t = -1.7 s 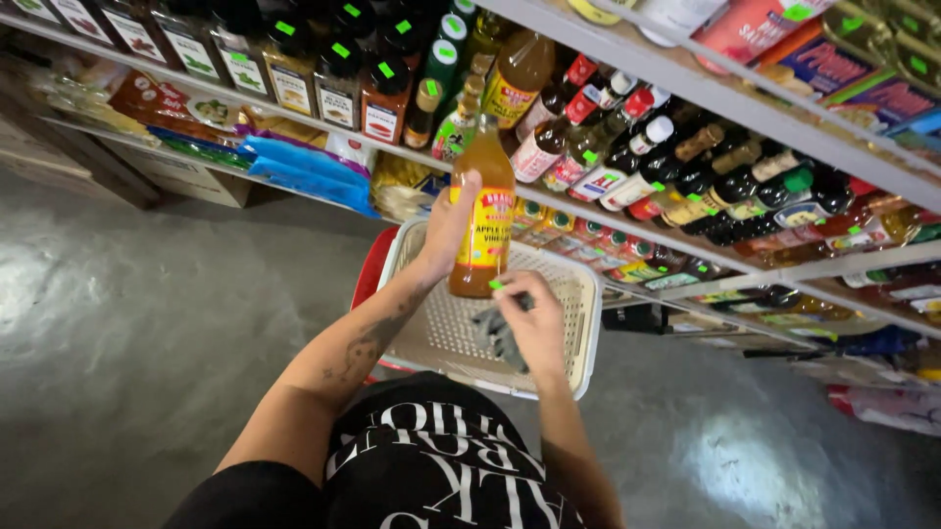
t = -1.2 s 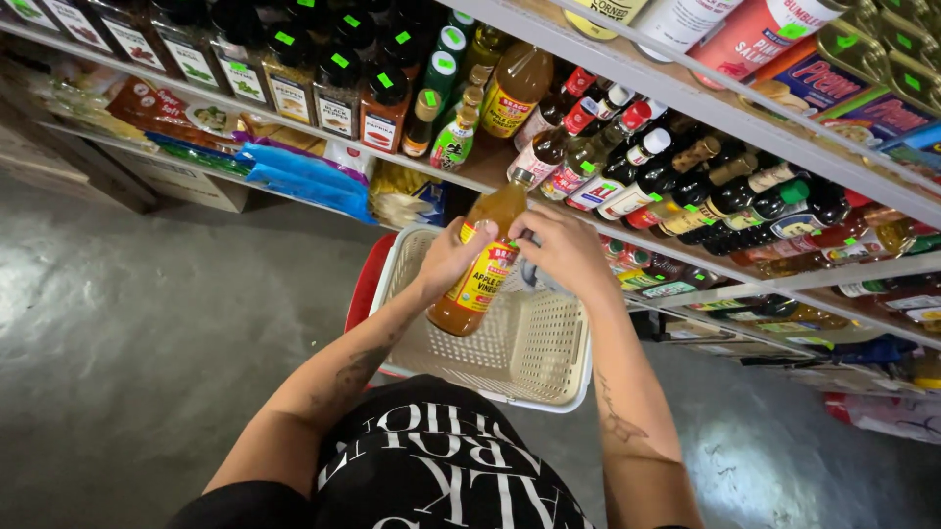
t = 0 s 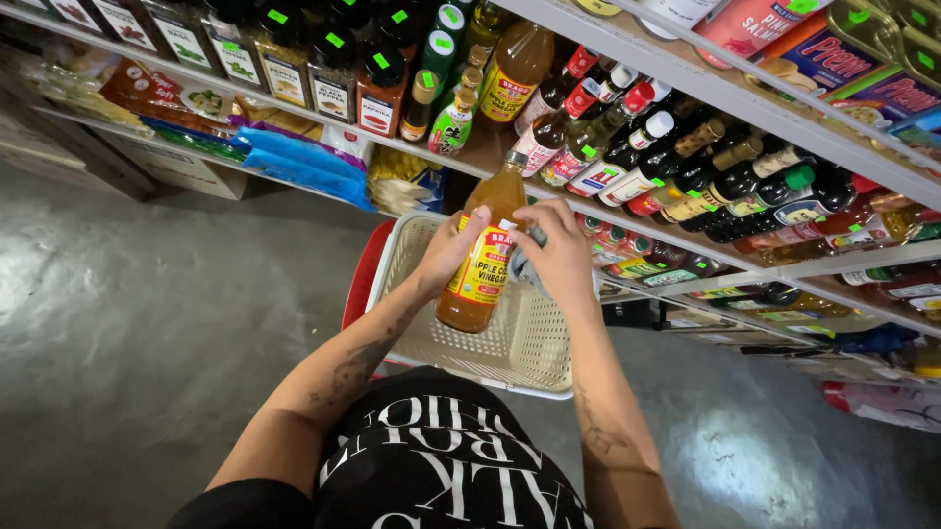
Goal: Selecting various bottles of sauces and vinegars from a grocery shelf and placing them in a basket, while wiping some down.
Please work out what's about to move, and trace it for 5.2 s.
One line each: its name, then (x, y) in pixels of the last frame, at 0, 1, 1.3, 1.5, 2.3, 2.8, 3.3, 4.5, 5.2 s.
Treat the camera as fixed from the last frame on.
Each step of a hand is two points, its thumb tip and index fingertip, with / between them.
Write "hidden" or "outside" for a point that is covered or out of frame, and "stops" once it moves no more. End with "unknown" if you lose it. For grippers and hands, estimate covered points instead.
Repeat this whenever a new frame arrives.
apple cider vinegar bottle with yellow label: (484, 253) (484, 250) (485, 249) (487, 256) (491, 261) (479, 277) (480, 246) (507, 137) (502, 117)
gray cloth: (520, 267) (517, 296) (516, 291) (516, 308) (544, 274) (486, 193) (490, 322) hidden hidden
small green price sticker: hidden (502, 243) (501, 241) (503, 244) (509, 259) (504, 268) (490, 248) hidden hidden
left hand: (483, 211)/(492, 220) (473, 208)/(490, 219) (474, 207)/(490, 214) (482, 217)/(489, 212) (503, 247)/(498, 216) (496, 253)/(490, 219) (481, 236)/(471, 195) (442, 149)/(478, 153) (468, 134)/(489, 127)
right hand: (509, 238)/(518, 220) (511, 262)/(507, 245) (515, 249)/(524, 241) (500, 251)/(527, 231) (549, 243)/(544, 234) (502, 193)/(498, 163) (524, 275)/(512, 262) (529, 118)/(557, 108) (516, 85)/(544, 71)

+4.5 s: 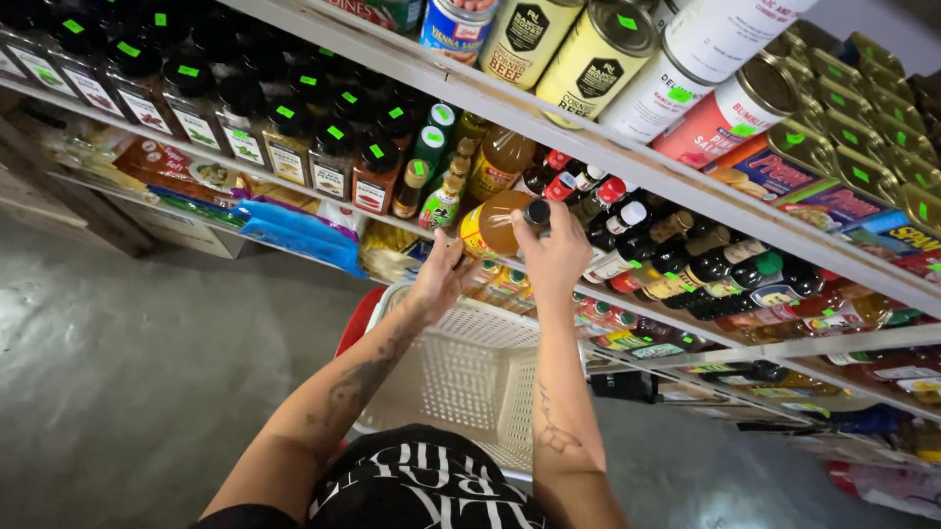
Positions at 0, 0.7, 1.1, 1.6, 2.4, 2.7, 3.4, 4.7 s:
apple cider vinegar bottle with yellow label: (497, 225) (493, 203) (495, 200) stops
gray cloth: hidden hidden hidden (466, 300) (461, 307) (456, 312) (431, 292) (526, 249)
red-capped glass bottle with pink label: (560, 188) (560, 188) (560, 188) (560, 188) (560, 188) (560, 188) (560, 188) (626, 241)
left hand: (438, 233)/(471, 234) (462, 218)/(482, 212) (458, 224)/(476, 222) (469, 238)/(479, 234) (471, 245)/(468, 233) (455, 245)/(458, 234) (423, 226)/(434, 225) (506, 245)/(523, 244)
right hand: (516, 213)/(540, 206) (505, 182)/(530, 170) (508, 211)/(534, 188) (477, 268)/(506, 239) (474, 280)/(500, 238) (468, 285)/(489, 244) (436, 268)/(446, 230) (547, 229)/(569, 215)

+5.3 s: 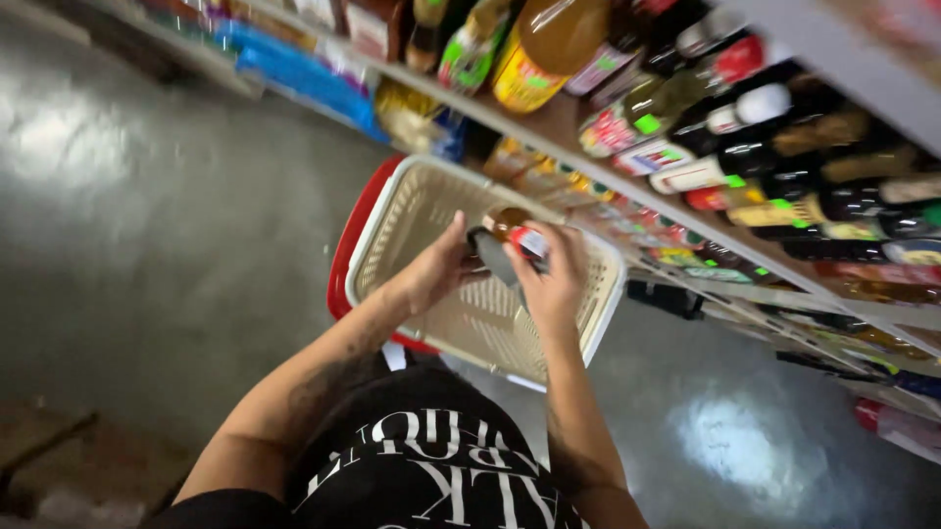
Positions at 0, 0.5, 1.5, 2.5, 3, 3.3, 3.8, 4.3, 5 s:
gray cloth: (496, 259) (465, 312) (577, 339) (593, 203) (608, 68) (594, 107) (544, 202) (526, 279) (447, 325)
red-capped glass bottle with pink label: (510, 232) (419, 284) (417, 274) hidden hidden hidden hidden (400, 277) (400, 277)
red-capped glass bottle with pink label: (606, 62) hidden hidden hidden hidden (619, 87) (581, 135) (563, 207) (448, 303)
left hand: (459, 219)/(500, 237) (416, 266)/(428, 273) (422, 267)/(426, 270) (571, 65)/(602, 65) (574, 69)/(591, 58) (559, 74)/(584, 83) (533, 121)/(568, 137) (507, 201)/(552, 201) (443, 290)/(451, 302)
right hand: (513, 245)/(539, 226) (431, 279)/(431, 267) (598, 320)/(647, 319) (620, 39)/outside (636, 16)/outside (624, 79)/(661, 65) (558, 190)/(588, 183) (541, 279)/(586, 276) (446, 299)/(452, 288)

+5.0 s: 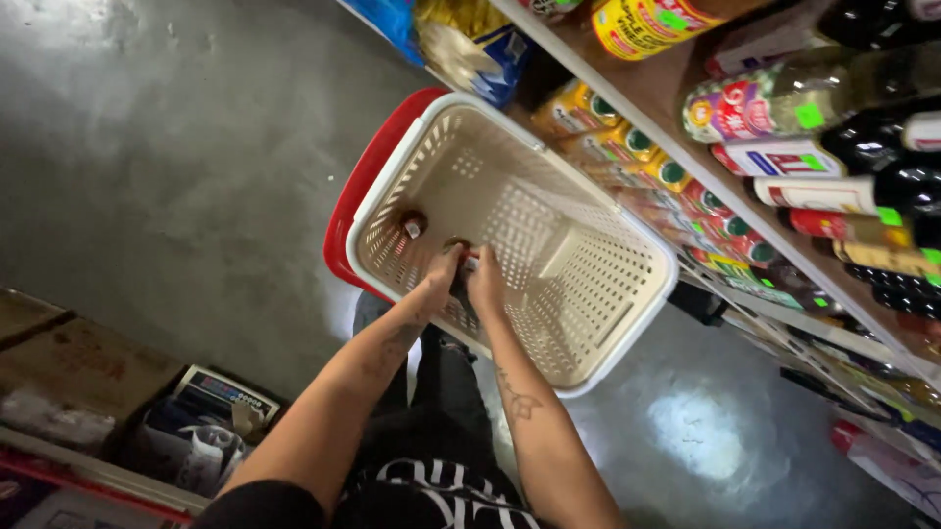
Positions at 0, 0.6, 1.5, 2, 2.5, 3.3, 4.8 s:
gray cloth: (460, 291) (531, 236) (814, 12) outside (826, 1) (859, 140) (738, 344)
red-capped glass bottle with pink label: (463, 259) (442, 241) hidden hidden hidden hidden (448, 342)
red-capped glass bottle with pink label: (779, 40) (779, 40) hidden hidden hidden (878, 65) (606, 293)
left hand: (459, 244)/(465, 257) (459, 240)/(448, 246) (686, 126)/(693, 152) outside/(793, 16) outside (792, 51)/(844, 56) (669, 348)/(659, 294)
right hand: (465, 261)/(473, 251) (440, 267)/(440, 250) outside outside outside (876, 163)/outside (748, 386)/(746, 326)

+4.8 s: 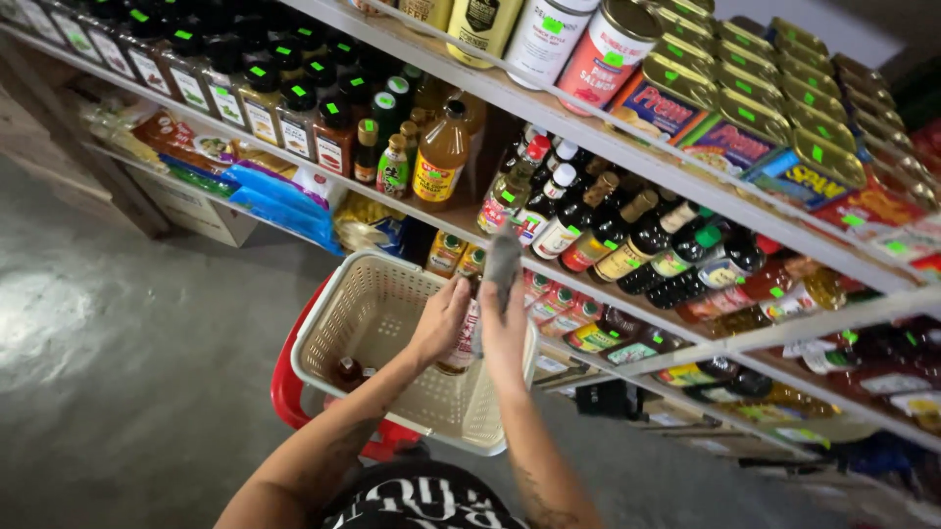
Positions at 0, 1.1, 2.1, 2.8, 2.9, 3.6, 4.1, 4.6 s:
gray cloth: (500, 276) (404, 375) (518, 298) (445, 289) (453, 307) (444, 318) (470, 320) (511, 317)
red-capped glass bottle with pink label: (466, 326) (429, 291) (491, 314) (444, 296) (434, 270) (406, 247) (439, 316) (490, 280)
left hand: (472, 293)/(472, 287) (422, 266)/(435, 246) (481, 283)/(503, 293) (434, 269)/(458, 263) (419, 255)/(442, 245) (405, 234)/(406, 227) (446, 281)/(458, 267) (476, 264)/(487, 266)
right hand: (508, 287)/(508, 275) (453, 328)/(431, 309) (518, 306)/(529, 274) (446, 298)/(470, 262) (461, 298)/(469, 270) (443, 323)/(485, 311) (480, 273)/(471, 270) (537, 283)/(547, 268)

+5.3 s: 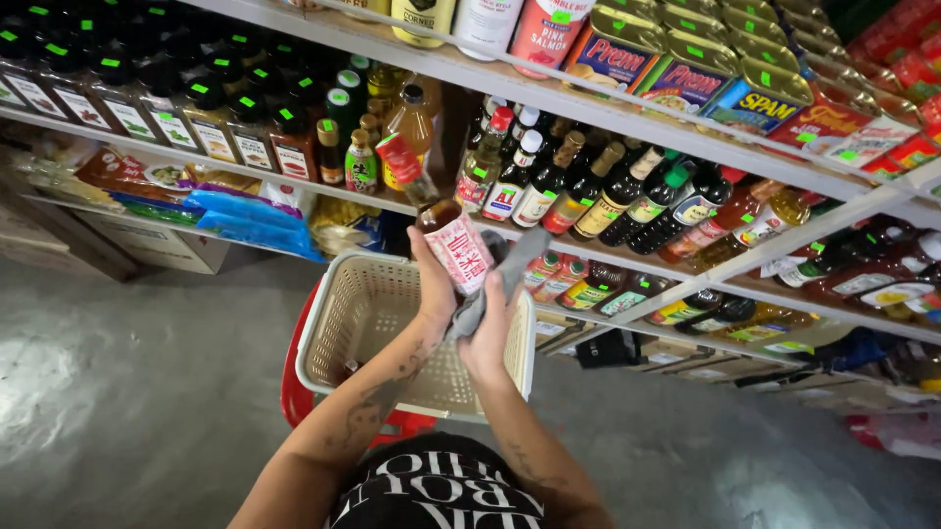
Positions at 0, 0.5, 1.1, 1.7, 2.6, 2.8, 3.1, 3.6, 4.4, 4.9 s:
gray cloth: (500, 279) (511, 297) (497, 298) (496, 297) (465, 284) (440, 334) (489, 285) (460, 257) (468, 267) (441, 265)
red-capped glass bottle with pink label: (450, 235) (467, 250) (467, 268) (447, 272) (425, 271) (431, 257) (462, 230) (456, 204) (453, 231) (460, 213)
left hand: (417, 228)/(459, 222) (450, 226)/(474, 234) (458, 244)/(468, 243) (413, 257)/(437, 251) (398, 231)/(435, 252) (402, 221)/(443, 242) (455, 225)/(451, 207) (447, 201)/(463, 219) (442, 200)/(470, 211) (448, 199)/(464, 209)
right hand: (501, 283)/(505, 259) (550, 282)/(530, 244) (504, 275)/(487, 262) (510, 288)/(491, 264) (486, 263)/(468, 247) (473, 293)/(452, 275) (523, 271)/(504, 247) (451, 263)/(476, 225) (474, 259)/(482, 226) (450, 226)/(470, 195)

